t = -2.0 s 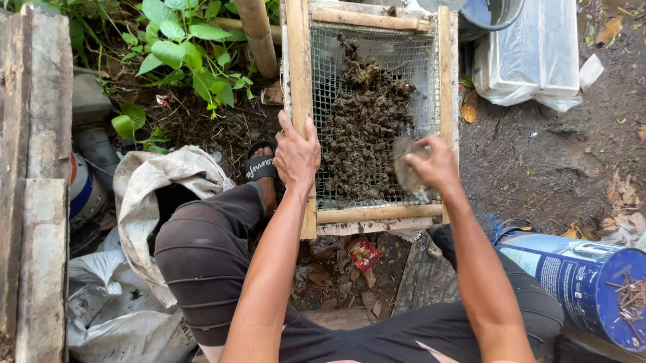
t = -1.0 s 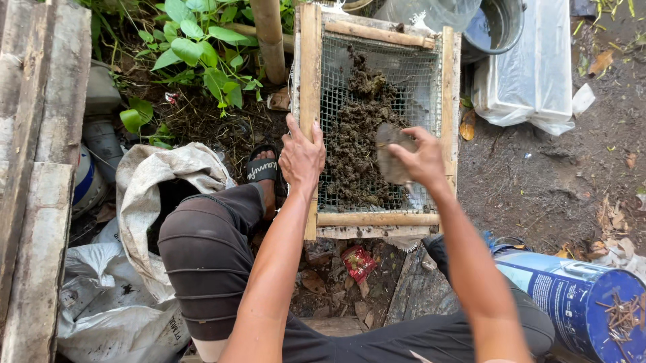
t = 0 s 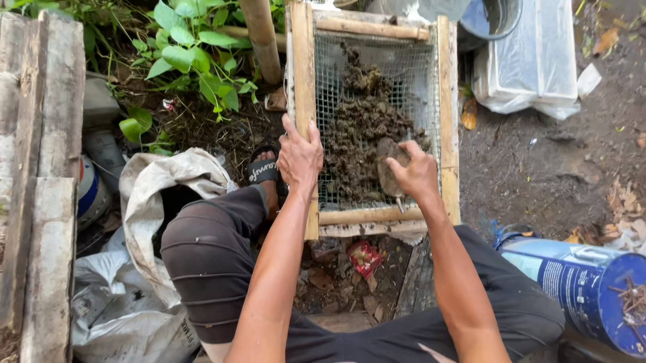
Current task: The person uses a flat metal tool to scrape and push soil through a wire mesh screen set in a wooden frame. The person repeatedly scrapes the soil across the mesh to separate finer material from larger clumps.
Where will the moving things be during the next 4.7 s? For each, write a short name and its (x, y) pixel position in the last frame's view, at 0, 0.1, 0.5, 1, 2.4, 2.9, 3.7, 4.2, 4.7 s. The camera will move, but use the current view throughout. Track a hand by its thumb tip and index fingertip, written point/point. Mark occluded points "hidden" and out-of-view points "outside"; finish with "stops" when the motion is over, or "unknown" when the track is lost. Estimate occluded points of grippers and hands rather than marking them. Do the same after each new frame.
flat metal trowel blade: (390, 166) (376, 170) (421, 124) (375, 158) (412, 133) (405, 163) (346, 171) (393, 64) (362, 114)
left hand: (308, 123)/(286, 116) (307, 123)/(286, 117) (309, 123)/(286, 116) (309, 123)/(286, 118) (308, 124)/(285, 117) (334, 145)/(329, 141) (306, 115)/(285, 110) (302, 110)/(285, 110) (303, 108)/(285, 109)
right hand: (389, 162)/(396, 148) (375, 166)/(383, 152) (423, 117)/(429, 108) (377, 157)/(379, 147) (411, 130)/(417, 124) (406, 157)/(413, 145) (344, 169)/(351, 158) (392, 75)/(399, 63) (377, 124)/(372, 116)

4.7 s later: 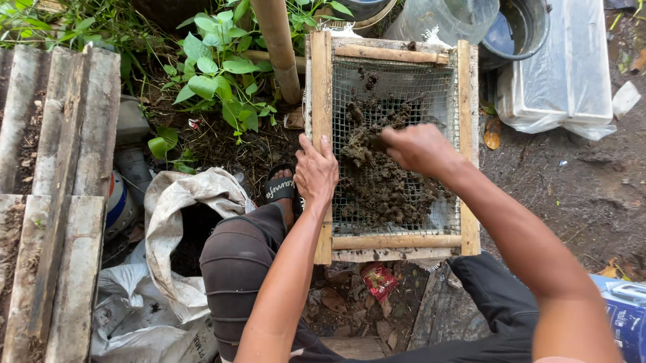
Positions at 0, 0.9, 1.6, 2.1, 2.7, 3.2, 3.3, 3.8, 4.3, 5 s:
flat metal trowel blade: (380, 141) (383, 199) (406, 191) (412, 183) (394, 210) (408, 199) (424, 195) (401, 194) (416, 173) (392, 195)
right hand: (395, 152)/(389, 143) (380, 197)/(390, 186) (406, 185)/(414, 174) (413, 176)/(422, 169) (390, 202)/(399, 192) (407, 192)/(416, 186) (416, 186)/(425, 176) (400, 189)/(406, 182) (415, 174)/(422, 169) (390, 193)/(399, 185)

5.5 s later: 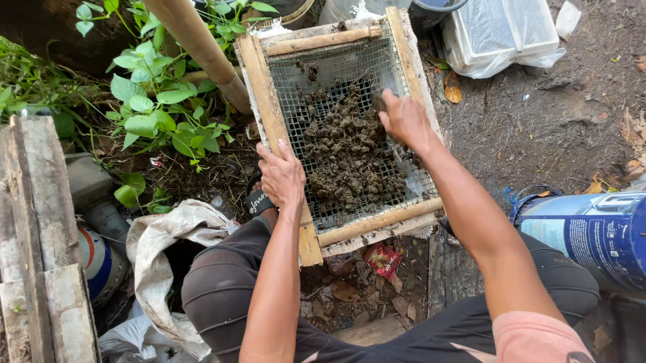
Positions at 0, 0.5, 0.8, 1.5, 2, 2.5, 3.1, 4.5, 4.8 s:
flat metal trowel blade: (382, 107) (353, 169) (391, 164) (348, 175) (345, 179) (374, 171) (341, 170) (361, 160) (375, 174)
right hand: (379, 117)/(384, 110) (347, 168)/(359, 161) (383, 161)/(393, 159) (342, 171)/(355, 168) (341, 172)/(352, 168) (375, 164)/(384, 159) (343, 175)/(351, 170) (355, 151)/(367, 151) (367, 161)/(378, 154)

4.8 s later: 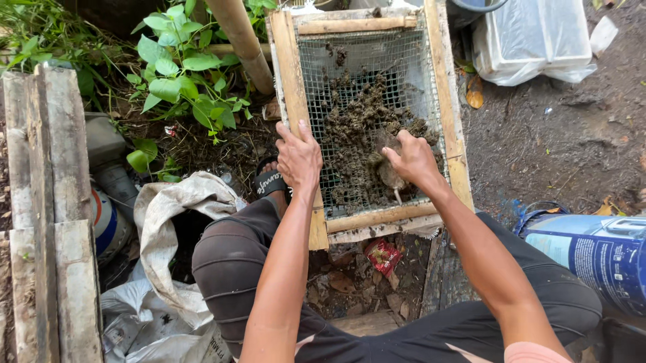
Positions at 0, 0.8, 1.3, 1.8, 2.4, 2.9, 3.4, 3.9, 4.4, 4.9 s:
flat metal trowel blade: (391, 166) (394, 152) (403, 141) (374, 159) (369, 165) (359, 169) (345, 113) (344, 100) (366, 143) (397, 149)
right hand: (385, 153)/(396, 147) (386, 146)/(399, 142) (390, 137)/(403, 132) (367, 153)/(381, 151) (363, 165)/(377, 161) (354, 167)/(370, 163) (350, 118)/(356, 114) (352, 106)/(352, 103) (373, 157)/(379, 154) (384, 152)/(395, 148)

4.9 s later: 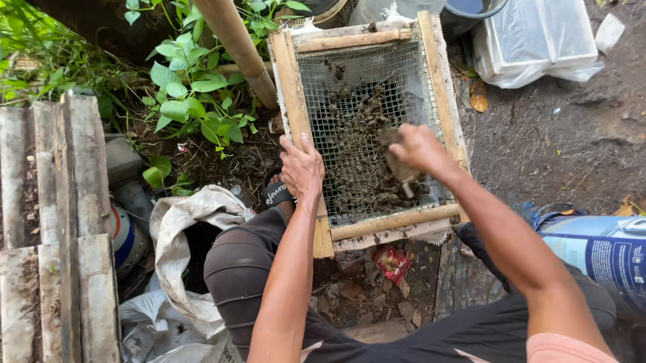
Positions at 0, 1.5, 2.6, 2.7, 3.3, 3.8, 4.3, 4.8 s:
flat metal trowel blade: (398, 156) (378, 170) (361, 157) (362, 160) (369, 179) (392, 130) (335, 110) (356, 175)
right hand: (385, 159)/(396, 155) (372, 170)/(384, 166) (367, 159)/(367, 161) (373, 156)/(379, 146) (370, 172)/(370, 173) (385, 134)/(394, 127) (348, 120)/(347, 121) (346, 170)/(358, 166)

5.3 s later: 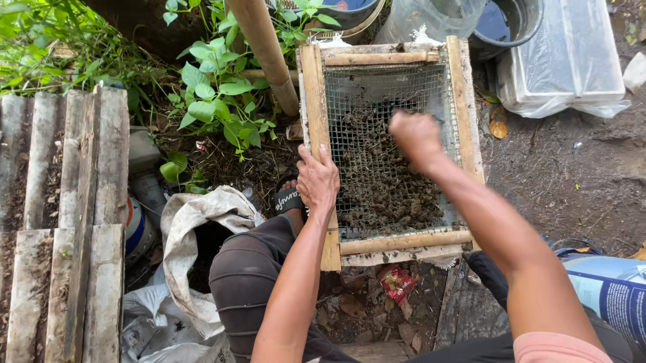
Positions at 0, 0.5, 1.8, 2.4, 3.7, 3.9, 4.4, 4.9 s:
flat metal trowel blade: (374, 189) (376, 188) (401, 136) (369, 185) (378, 186) (397, 134) (370, 182) (373, 172)
right hand: (401, 132)/(409, 132) (373, 182)/(381, 182) (396, 128)/(406, 131) (373, 197)/(385, 194) (389, 189)/(394, 189) (406, 144)/(411, 141) (395, 189)/(384, 189) (387, 171)/(391, 173)

